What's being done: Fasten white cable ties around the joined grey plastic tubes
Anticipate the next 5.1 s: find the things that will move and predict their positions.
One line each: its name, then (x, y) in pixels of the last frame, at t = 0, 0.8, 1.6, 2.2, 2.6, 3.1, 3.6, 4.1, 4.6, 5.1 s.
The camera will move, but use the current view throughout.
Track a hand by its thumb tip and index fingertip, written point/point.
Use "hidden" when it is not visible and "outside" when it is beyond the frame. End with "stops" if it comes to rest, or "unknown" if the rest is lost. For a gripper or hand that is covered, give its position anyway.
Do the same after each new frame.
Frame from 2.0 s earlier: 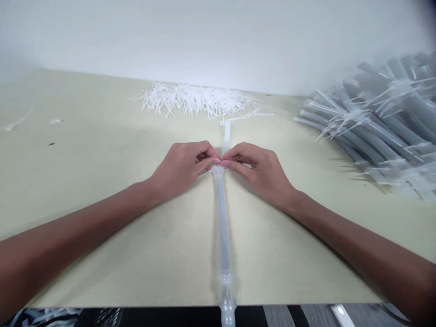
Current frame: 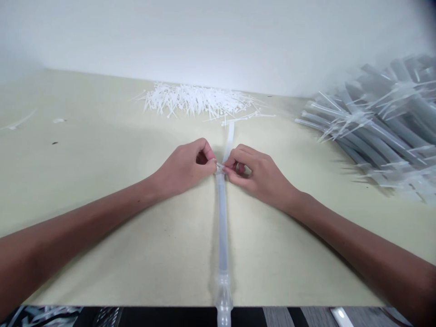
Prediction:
Y-shaped grey plastic tube assembly: (223, 206) (212, 204) (210, 204) (213, 205) (211, 203) (199, 198) (202, 199) stops
white cable tie: (220, 165) (218, 161) (220, 161) (220, 161) (224, 157) (221, 159) (221, 158) (219, 162) (218, 161) (218, 155)
left hand: (215, 163)/(210, 164) (208, 155)/(207, 158) (221, 154)/(212, 165) (222, 156)/(215, 163) (220, 156)/(215, 163) (220, 157)/(213, 164) (219, 155)/(211, 163) (217, 156)/(212, 163) (218, 154)/(211, 164) (217, 144)/(210, 156)
right hand: (227, 171)/(230, 174) (229, 167)/(225, 164) (225, 166)/(226, 170) (225, 165)/(225, 166) (231, 162)/(221, 161) (230, 162)/(221, 161) (228, 163)/(220, 164) (222, 168)/(225, 169) (225, 167)/(230, 173) (224, 160)/(233, 158)

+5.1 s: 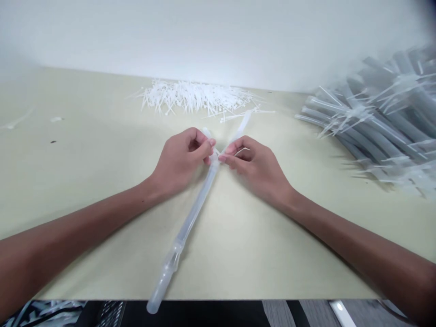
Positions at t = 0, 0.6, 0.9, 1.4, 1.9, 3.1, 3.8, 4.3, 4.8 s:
Y-shaped grey plastic tube assembly: (203, 193) (213, 186) (217, 186) (224, 186) (226, 190) (213, 194) (217, 196) (235, 194) (233, 197)
white cable tie: (217, 152) (215, 140) (219, 138) (219, 139) (221, 142) (218, 153) (221, 155) stops
left hand: (215, 141)/(209, 153) (209, 128)/(211, 139) (209, 127)/(209, 140) (211, 129)/(209, 144) (213, 133)/(208, 148) (221, 142)/(218, 161) (223, 146)/(219, 164) (220, 148)/(213, 174) (219, 152)/(208, 175)
right hand: (222, 156)/(232, 154) (230, 148)/(220, 149) (235, 144)/(234, 149) (240, 141)/(234, 143) (236, 143)/(234, 150) (236, 145)/(223, 152) (235, 147)/(224, 143) (242, 143)/(234, 140) (235, 149)/(231, 149)

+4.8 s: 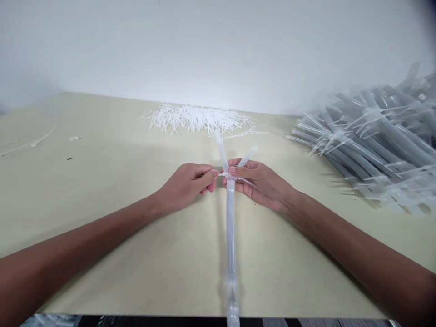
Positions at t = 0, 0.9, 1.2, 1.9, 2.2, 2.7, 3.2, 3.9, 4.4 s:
Y-shaped grey plastic tube assembly: (230, 213) (227, 212) (222, 214) (229, 213) (237, 214) (230, 215) (222, 217) stops
left hand: (218, 171)/(209, 192) (215, 168)/(219, 185) (226, 170)/(220, 186) (222, 170)/(219, 191) (224, 172)/(210, 199) (225, 178)/(208, 201) (221, 162)/(223, 182) (227, 177)/(223, 190) (227, 175)/(224, 190)
right hand: (232, 169)/(228, 169) (238, 160)/(228, 163) (234, 165)/(225, 166) (241, 159)/(233, 162) (234, 169)/(228, 165) (228, 175)/(227, 171) (237, 162)/(228, 168) (235, 166)/(226, 168) (237, 166)/(227, 167)

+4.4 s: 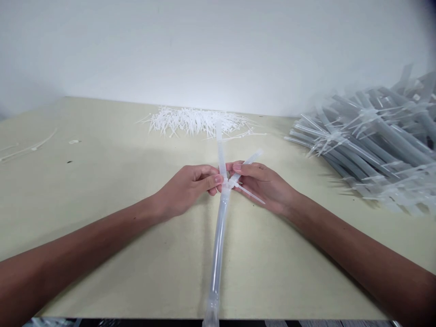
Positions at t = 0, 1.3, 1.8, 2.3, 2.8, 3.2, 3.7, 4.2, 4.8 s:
Y-shaped grey plastic tube assembly: (221, 219) (223, 209) (226, 209) (218, 205) (205, 200) (192, 188) (198, 202) (195, 205) (192, 203)
white cable tie: (223, 183) (220, 167) (244, 175) (242, 166) (232, 168) (212, 150) (211, 164) (202, 167) (211, 171)
white cable tie: hidden hidden hidden hidden hidden hidden hidden (230, 138) (215, 156)
left hand: (225, 177)/(222, 192) (207, 154)/(231, 173) (235, 193)/(233, 202) (234, 186)/(220, 199) (221, 178)/(206, 190) (201, 162)/(186, 176) (200, 173)/(190, 186) (205, 174)/(190, 188) (199, 155)/(205, 149)
right hand: (234, 167)/(225, 168) (237, 163)/(231, 159) (237, 164)/(231, 154) (261, 144)/(231, 146) (240, 160)/(232, 154) (243, 159)/(237, 155) (220, 143)/(224, 144) (237, 143)/(240, 144) (235, 169)/(234, 170)

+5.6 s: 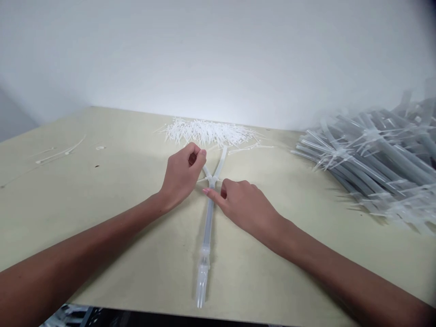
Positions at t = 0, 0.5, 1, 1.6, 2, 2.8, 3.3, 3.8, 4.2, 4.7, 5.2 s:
Y-shaped grey plastic tube assembly: (210, 210) (235, 203) (251, 195) (247, 203) (244, 209) (235, 206) (235, 204) (234, 203) (232, 199) (228, 207) (227, 212)
white cable tie: (219, 180) (224, 173) (228, 167) hidden hidden hidden hidden hidden hidden hidden hidden
white cable tie: (206, 153) (219, 167) (227, 179) (228, 185) (226, 189) (233, 183) (234, 183) (233, 182) (228, 178) (228, 183) (226, 186)
left hand: (204, 151)/(202, 164) (217, 167)/(212, 179) (218, 181)/(209, 191) (227, 187)/(214, 191) (223, 186)/(212, 189) (218, 185)/(211, 188) (217, 182)/(209, 186) (220, 179)/(210, 184) (219, 178)/(210, 182) (222, 180)/(214, 185) (222, 183)/(216, 190)
right hand: (204, 192)/(224, 204) (227, 182)/(231, 186) (244, 178)/(248, 183) (237, 186)/(240, 189) (233, 191)/(238, 197) (240, 189)/(237, 184) (247, 184)/(246, 189) (241, 180)/(241, 181) (237, 174)/(233, 176) (235, 176)/(235, 178) (234, 185)/(230, 184)

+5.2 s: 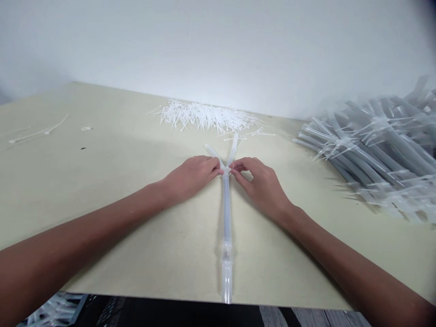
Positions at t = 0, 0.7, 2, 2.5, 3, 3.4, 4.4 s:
right hand: (235, 171)/(231, 171) (233, 174)/(225, 163) (233, 174)/(222, 170) (235, 176)/(220, 168) (232, 174)/(230, 175) (229, 174)/(227, 176) (230, 178)/(229, 180)

